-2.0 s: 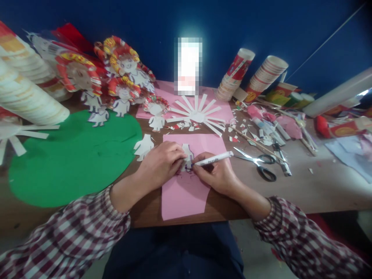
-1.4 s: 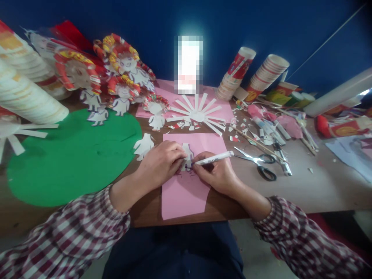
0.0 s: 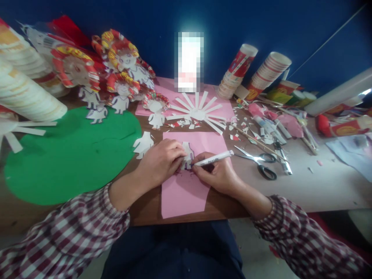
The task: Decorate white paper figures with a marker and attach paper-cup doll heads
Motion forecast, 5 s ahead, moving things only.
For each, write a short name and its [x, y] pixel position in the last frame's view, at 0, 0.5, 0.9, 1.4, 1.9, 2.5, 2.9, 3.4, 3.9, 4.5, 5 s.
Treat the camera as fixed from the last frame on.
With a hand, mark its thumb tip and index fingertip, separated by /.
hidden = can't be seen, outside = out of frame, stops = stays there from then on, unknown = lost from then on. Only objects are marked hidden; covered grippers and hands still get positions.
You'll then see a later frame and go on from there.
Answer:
white marker pen: [214, 158] [217, 155] [221, 151] [232, 144] [232, 144] [237, 143] [257, 154] [236, 170] [231, 191] [225, 192] [225, 192]
left hand: [185, 158]/[187, 158] [184, 157]/[187, 158] [182, 156]/[186, 157] [175, 156]/[185, 158] [175, 157]/[186, 156] [175, 157]/[186, 155] [171, 160]/[182, 154] [169, 185]/[177, 180] [166, 173]/[165, 174] [147, 187]/[149, 187] [174, 145]/[180, 146]
right hand: [194, 168]/[192, 166] [196, 164]/[195, 162] [199, 160]/[200, 158] [213, 146]/[211, 149] [215, 145]/[213, 150] [221, 143]/[218, 144] [234, 153]/[231, 153] [214, 170]/[211, 168] [223, 179]/[211, 170] [221, 184]/[214, 170] [223, 185]/[216, 171]

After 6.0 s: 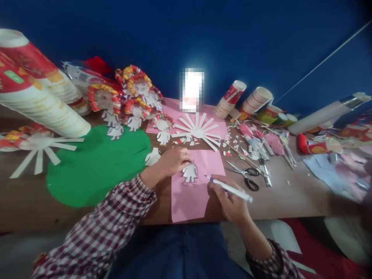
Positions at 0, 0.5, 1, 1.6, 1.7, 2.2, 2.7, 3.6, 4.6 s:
white marker pen: [230, 188] [218, 176] [213, 177] stops
left hand: [189, 162]/[192, 163] [190, 170]/[192, 165] stops
right hand: [215, 185]/[211, 179] [203, 177]/[203, 176] [197, 178]/[197, 178] [196, 177]/[196, 178] [196, 178]/[196, 179] [196, 178]/[196, 179] [196, 179]/[196, 179] stops

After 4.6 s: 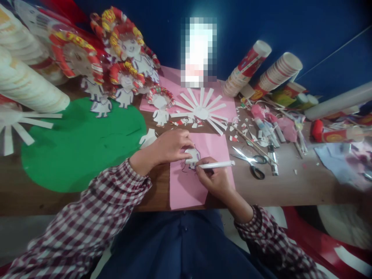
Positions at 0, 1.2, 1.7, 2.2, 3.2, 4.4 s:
white marker pen: [216, 164] [215, 165] [216, 164] [217, 164] [224, 161] [228, 164]
right hand: [197, 168]/[196, 168] [197, 169]/[196, 169] [197, 169]/[197, 168] [198, 168]/[199, 169] [209, 161]/[208, 165] [208, 167]/[208, 168]

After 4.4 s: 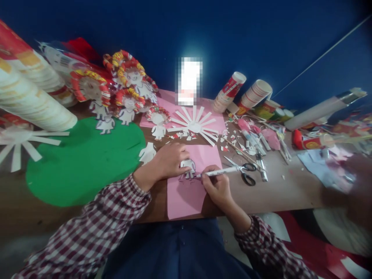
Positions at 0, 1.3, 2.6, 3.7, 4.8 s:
white marker pen: [220, 172] [214, 173] [215, 173] [220, 177] [211, 177]
right hand: [202, 176]/[202, 177] [199, 176]/[200, 178] [202, 175]/[201, 179] [204, 178]/[203, 179] [195, 178]/[194, 178]

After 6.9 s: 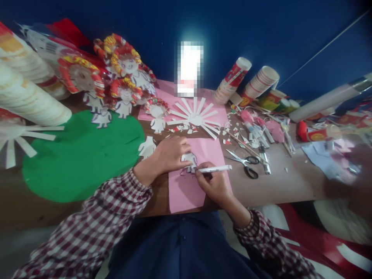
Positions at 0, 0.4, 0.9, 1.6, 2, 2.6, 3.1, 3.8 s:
white marker pen: [213, 169] [218, 167] [222, 176] [233, 150] [214, 137] [214, 135] [206, 140] [201, 141]
left hand: [192, 162]/[189, 153] [193, 156]/[187, 154] [188, 151]/[189, 153] [184, 156]/[187, 156] [205, 171]/[198, 167] [208, 190]/[202, 179] [211, 194]/[197, 166] [211, 192]/[196, 163]
right hand: [197, 172]/[197, 173] [201, 171]/[201, 172] [204, 175]/[203, 172] [216, 147]/[216, 146] [199, 139]/[198, 139] [199, 141]/[199, 142] [193, 145]/[194, 148] [190, 149]/[190, 151]

